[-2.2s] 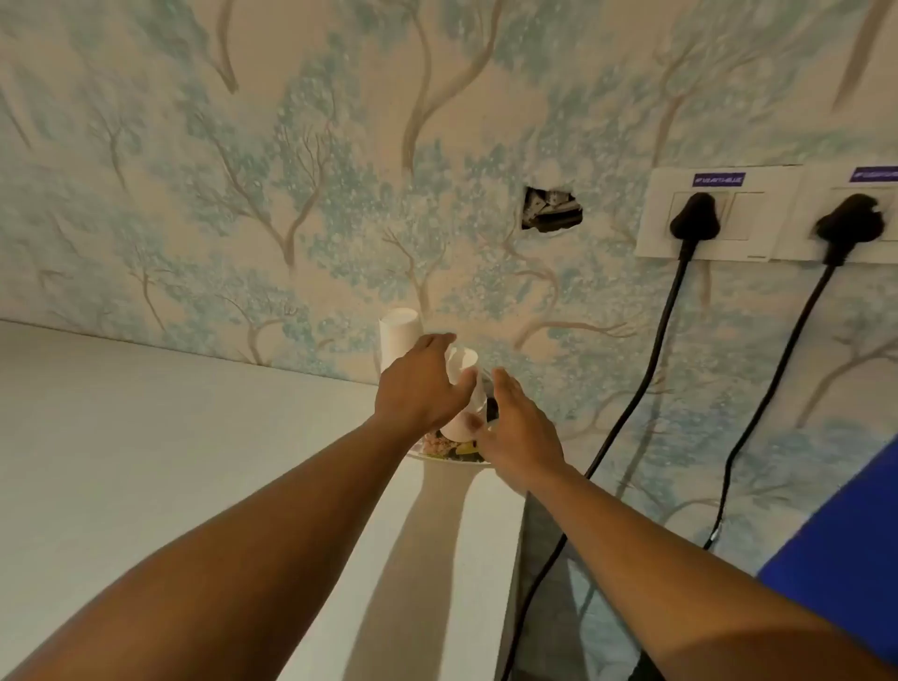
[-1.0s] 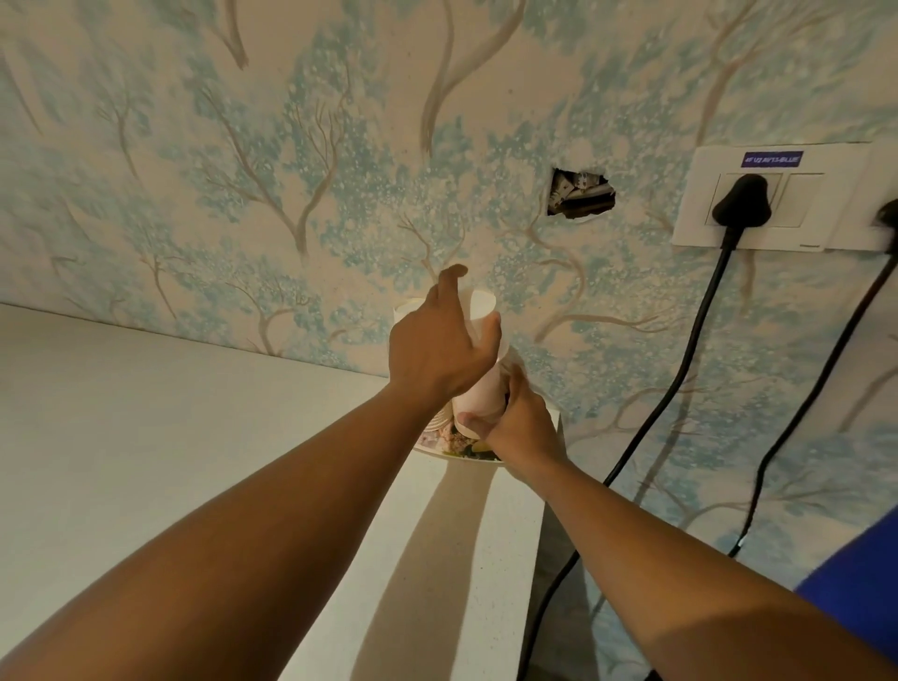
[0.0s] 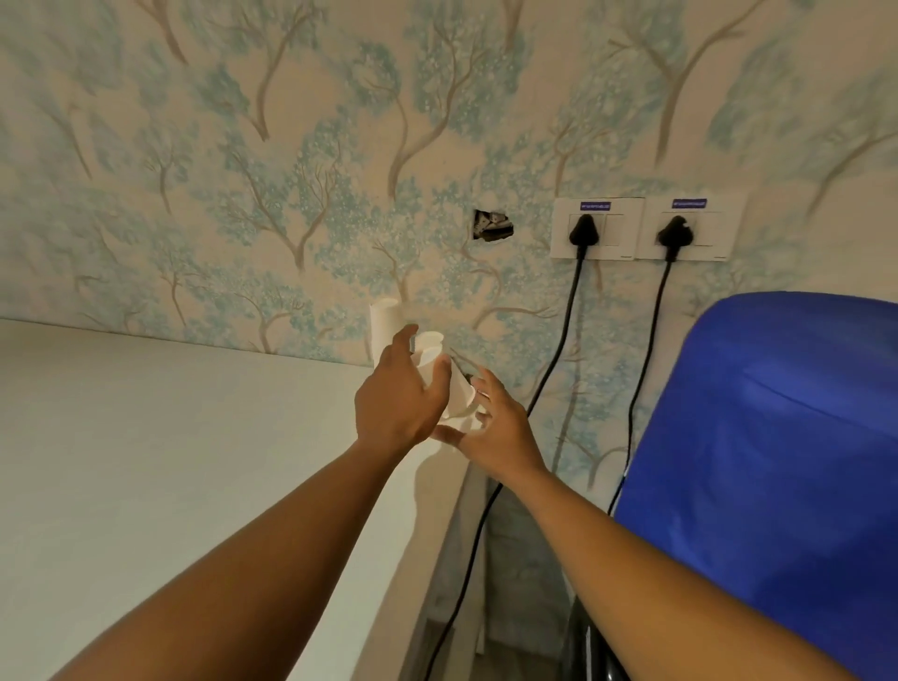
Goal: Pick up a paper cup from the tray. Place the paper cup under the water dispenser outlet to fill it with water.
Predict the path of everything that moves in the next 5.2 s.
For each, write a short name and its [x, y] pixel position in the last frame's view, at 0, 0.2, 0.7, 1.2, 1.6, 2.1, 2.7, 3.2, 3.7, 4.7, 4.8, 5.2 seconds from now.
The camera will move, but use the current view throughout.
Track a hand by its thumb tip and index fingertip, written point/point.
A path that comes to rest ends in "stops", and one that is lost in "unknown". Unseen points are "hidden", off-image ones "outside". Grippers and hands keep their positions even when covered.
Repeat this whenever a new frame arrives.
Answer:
white paper cup: [452, 390] [465, 423] [517, 526] [607, 632] outside outside outside outside outside outside stops
left hand: [444, 351]/[413, 321] [451, 385]/[425, 357] [465, 496]/[495, 512] [581, 626]/[617, 639] outside outside outside outside outside outside stops
right hand: [426, 431]/[473, 368] [442, 472]/[479, 397] [509, 572]/[547, 480] [564, 679]/[617, 582] outside outside outside outside outside outside outside outside

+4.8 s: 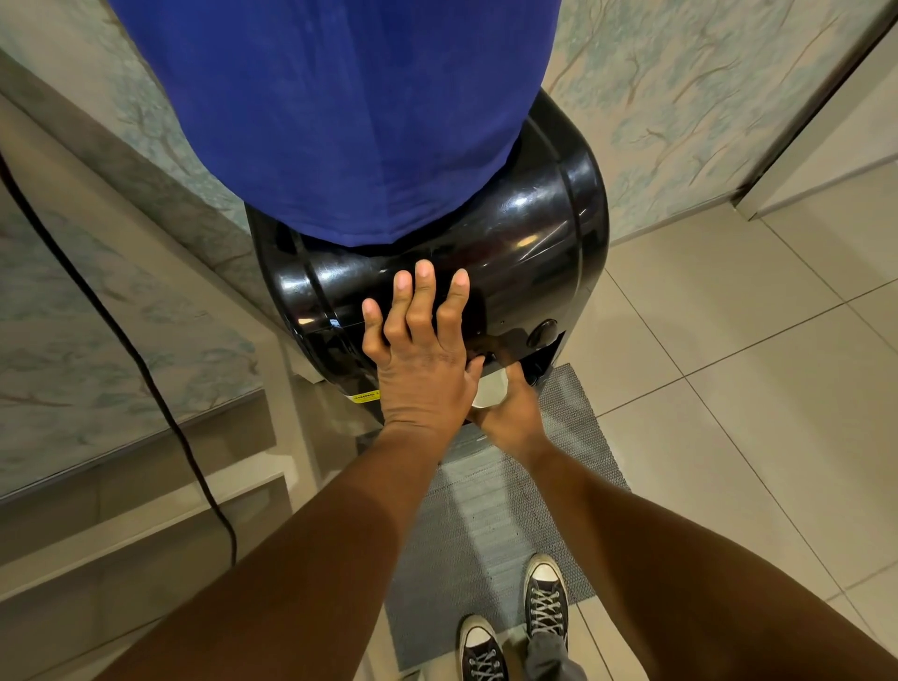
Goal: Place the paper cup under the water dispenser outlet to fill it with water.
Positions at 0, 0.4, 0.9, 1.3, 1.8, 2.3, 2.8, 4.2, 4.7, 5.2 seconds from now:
white paper cup: [490, 388] [489, 389] [489, 389] [489, 388] [490, 387] [489, 388] [491, 387] [490, 399] [511, 429] [498, 432]
left hand: [478, 358]/[446, 271] [479, 358]/[447, 271] [480, 359]/[448, 272] [481, 359]/[446, 271] [481, 358]/[447, 272] [481, 358]/[448, 273] [480, 358]/[447, 272] [487, 368]/[445, 273] [451, 365]/[445, 268] [459, 353]/[436, 281]
right hand: [464, 399]/[482, 367] [461, 400]/[480, 371] [460, 399]/[482, 373] [464, 396]/[485, 368] [465, 394]/[484, 365] [464, 395]/[485, 363] [463, 399]/[483, 370] [460, 419]/[489, 383] [484, 457]/[515, 405] [458, 473]/[500, 393]

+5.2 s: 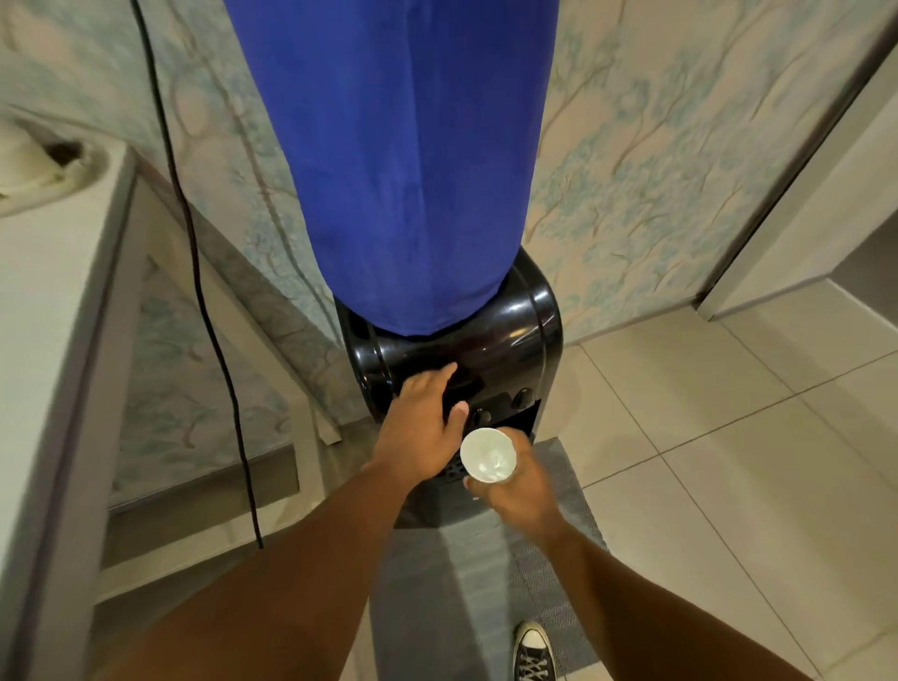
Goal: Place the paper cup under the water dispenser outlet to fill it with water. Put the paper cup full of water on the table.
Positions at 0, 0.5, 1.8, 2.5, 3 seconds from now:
white paper cup: [488, 456] [418, 405] outside outside outside
left hand: [466, 400]/[454, 358] [439, 414]/[409, 365] outside outside outside
right hand: [462, 482]/[490, 432] [390, 442]/[418, 377] outside outside outside

